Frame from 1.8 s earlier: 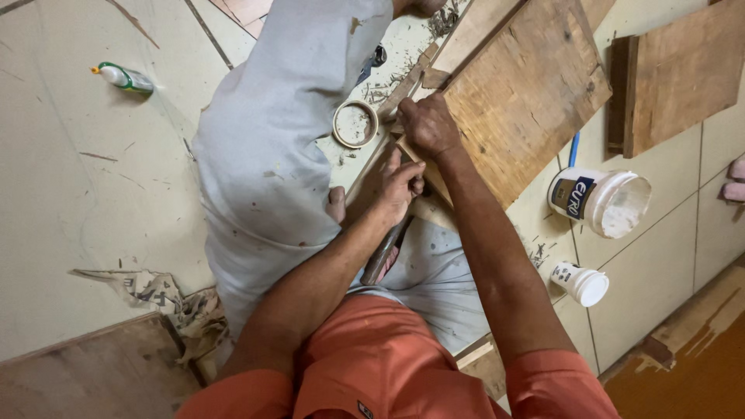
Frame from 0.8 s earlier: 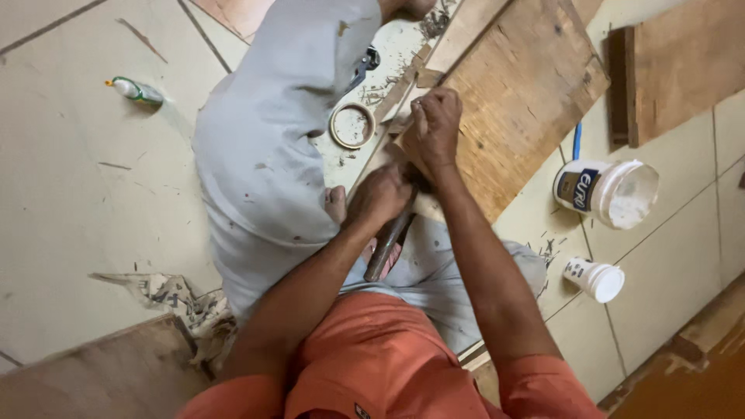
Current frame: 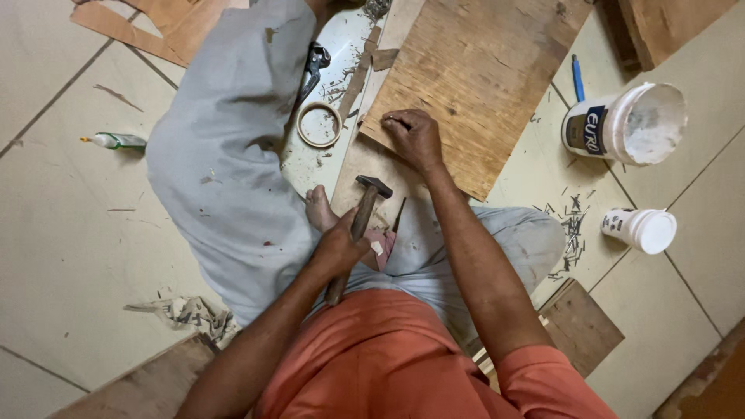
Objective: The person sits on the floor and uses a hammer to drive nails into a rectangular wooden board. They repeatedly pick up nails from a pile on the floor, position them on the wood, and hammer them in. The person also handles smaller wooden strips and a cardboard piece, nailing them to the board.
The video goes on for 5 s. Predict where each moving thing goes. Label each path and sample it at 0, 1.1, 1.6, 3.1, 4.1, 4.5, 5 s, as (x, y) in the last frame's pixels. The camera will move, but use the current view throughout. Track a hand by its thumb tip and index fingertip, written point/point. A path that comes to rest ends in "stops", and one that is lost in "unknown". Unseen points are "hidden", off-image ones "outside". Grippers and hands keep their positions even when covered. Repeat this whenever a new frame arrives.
hammer with dark wooden handle: (360, 223) (363, 163) (378, 160) (377, 112) (189, 288) (266, 146) (228, 149)
small metal nail: (384, 121) (383, 123) hidden (368, 132) hidden hidden hidden
left hand: (365, 242)/(355, 206) (358, 213)/(330, 166) (354, 199)/(355, 182) (345, 206)/(345, 158) (297, 255)/(303, 241) (324, 211)/(323, 208) (301, 219)/(294, 217)
right hand: (386, 121)/(387, 117) (381, 127)/(385, 123) (383, 129)/(381, 122) (401, 118)/(412, 95) (401, 121)/(410, 99) (401, 120)/(411, 94) (404, 118)/(412, 93)

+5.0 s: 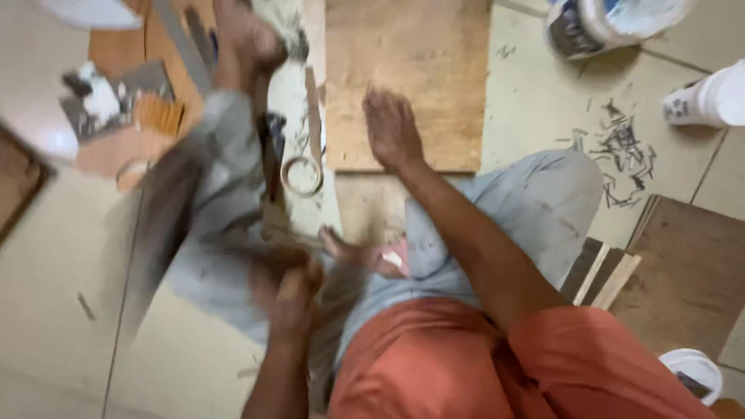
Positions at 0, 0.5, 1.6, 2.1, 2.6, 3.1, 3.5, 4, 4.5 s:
hammer with dark wooden handle: (204, 239) (217, 301) (339, 191) (331, 188) (384, 226) stops
rectangular knotty wooden board: (406, 72) (406, 72) (406, 72) (406, 72) (406, 72) (409, 41) (413, 47) (411, 45) (404, 57)
left hand: (300, 258)/(297, 258) (316, 261)/(312, 258) (339, 228)/(334, 230) (340, 236)/(328, 231) (343, 158)/(351, 163) (326, 151)/(336, 132) (324, 153)/(333, 135) (344, 149)/(358, 154) (363, 168)/(365, 162)
right hand: (367, 121)/(362, 97) (367, 123)/(364, 99) (369, 127)/(365, 104) (368, 124)/(364, 100) (444, 123)/(457, 94) (500, 134)/(499, 129) (509, 148)/(495, 135) (442, 169)/(452, 155) (458, 135)/(470, 114)

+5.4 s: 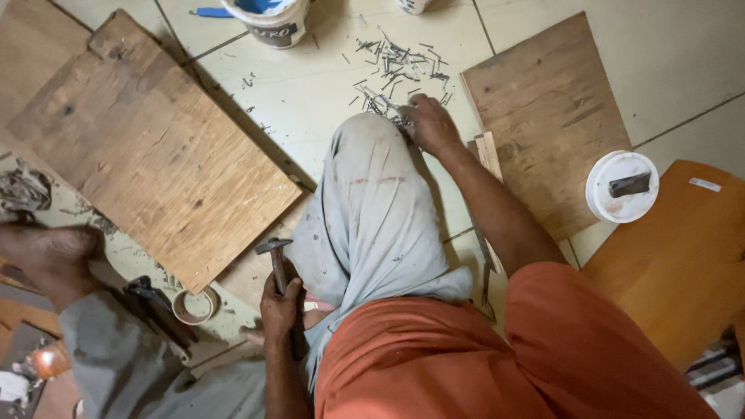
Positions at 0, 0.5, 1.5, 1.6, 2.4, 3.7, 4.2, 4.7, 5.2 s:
hammer with dark wooden handle: (282, 279) (281, 280) (280, 280) (279, 280) (277, 277) (272, 291) (227, 331) (226, 297) (234, 281)
left hand: (296, 281)/(280, 270) (295, 284)/(281, 275) (295, 286)/(281, 278) (296, 285)/(280, 277) (299, 278)/(285, 267) (310, 284)/(299, 272) (294, 326)/(269, 312) (290, 304)/(263, 298) (291, 292)/(259, 286)
right hand: (407, 125)/(399, 107) (429, 72)/(430, 64) (433, 64)/(443, 64) (431, 67)/(441, 68) (429, 56)/(432, 60) (252, 205)/(247, 202) (250, 211)/(235, 205) (253, 214)/(231, 205) (255, 215)/(227, 204)

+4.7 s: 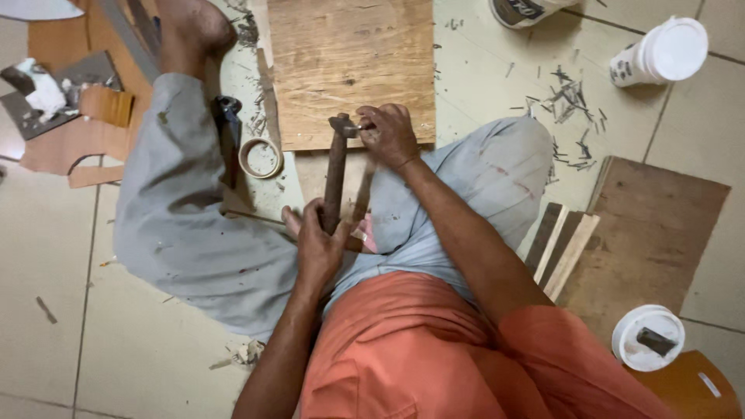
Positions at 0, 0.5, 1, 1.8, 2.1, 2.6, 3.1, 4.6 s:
left hand: (345, 225)/(325, 203) (346, 216)/(323, 191) (343, 214)/(326, 184) (332, 211)/(316, 191) stops
right hand: (364, 132)/(358, 111) (365, 134)/(358, 108) (365, 132)/(361, 107) (364, 156)/(377, 141) (378, 133)/(381, 129) (380, 141)/(366, 133) (380, 143)/(368, 134) (359, 185)/(357, 163)

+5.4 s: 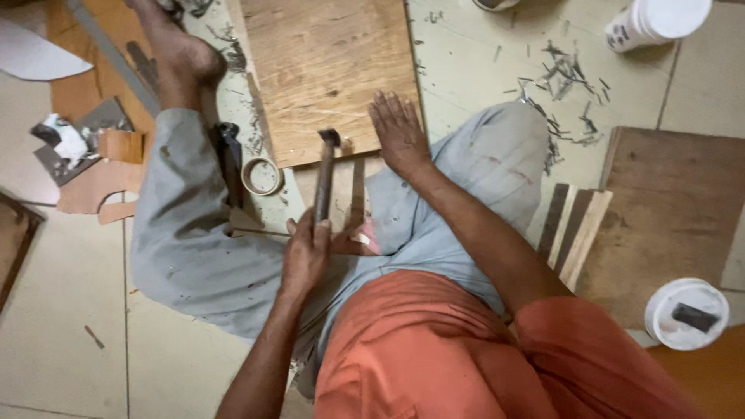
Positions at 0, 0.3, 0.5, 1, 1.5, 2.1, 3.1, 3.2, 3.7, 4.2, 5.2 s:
hammer with dark wooden handle: (325, 183) (277, 199) (331, 182) (339, 181) (327, 173) (183, 252) (334, 186) (326, 183) (337, 226) stops
rectangular knotty wooden board: (329, 68) (329, 68) (329, 68) (329, 68) (329, 68) (329, 68) (329, 68) (329, 68) (329, 68) (265, 11) (280, 70)
left hand: (330, 216)/(319, 196) (324, 235)/(310, 214) (332, 213)/(322, 205) (336, 217)/(323, 209) (330, 210)/(324, 213) (286, 258)/(289, 239) (329, 222)/(320, 217) (328, 221)/(322, 220) (328, 194)/(335, 195) (298, 59)/(293, 40) (289, 140)/(283, 121)
right hand: (387, 132)/(373, 103) (387, 132)/(373, 104) (385, 133)/(372, 103) (385, 137)/(371, 107) (383, 134)/(371, 105) (384, 134)/(371, 106) (382, 136)/(370, 106) (383, 133)/(371, 104) (384, 116)/(368, 91) (339, 83)/(323, 39) (377, 36)/outside

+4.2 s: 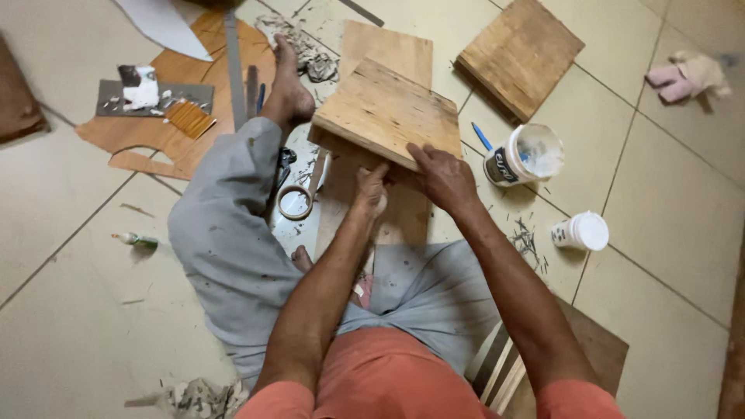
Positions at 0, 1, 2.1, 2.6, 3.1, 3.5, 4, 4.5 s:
rectangular knotty wooden board: (390, 116) (367, 150) (332, 216) (330, 222) (328, 216) (329, 215) (443, 101) (499, 60)
left hand: (392, 150)/(388, 138) (344, 194)/(343, 180) (265, 275)/(276, 265) (242, 271)/(257, 270) (234, 270)/(241, 266) (266, 262)/(263, 254) (385, 137)/(385, 125) (499, 58)/(484, 64)
right hand: (407, 176)/(412, 148) (439, 165)/(457, 145) (424, 188)/(409, 187) (433, 205)/(411, 201) (420, 214)/(401, 212) (364, 251)/(351, 240) (478, 161)/(462, 139) (396, 180)/(396, 171)

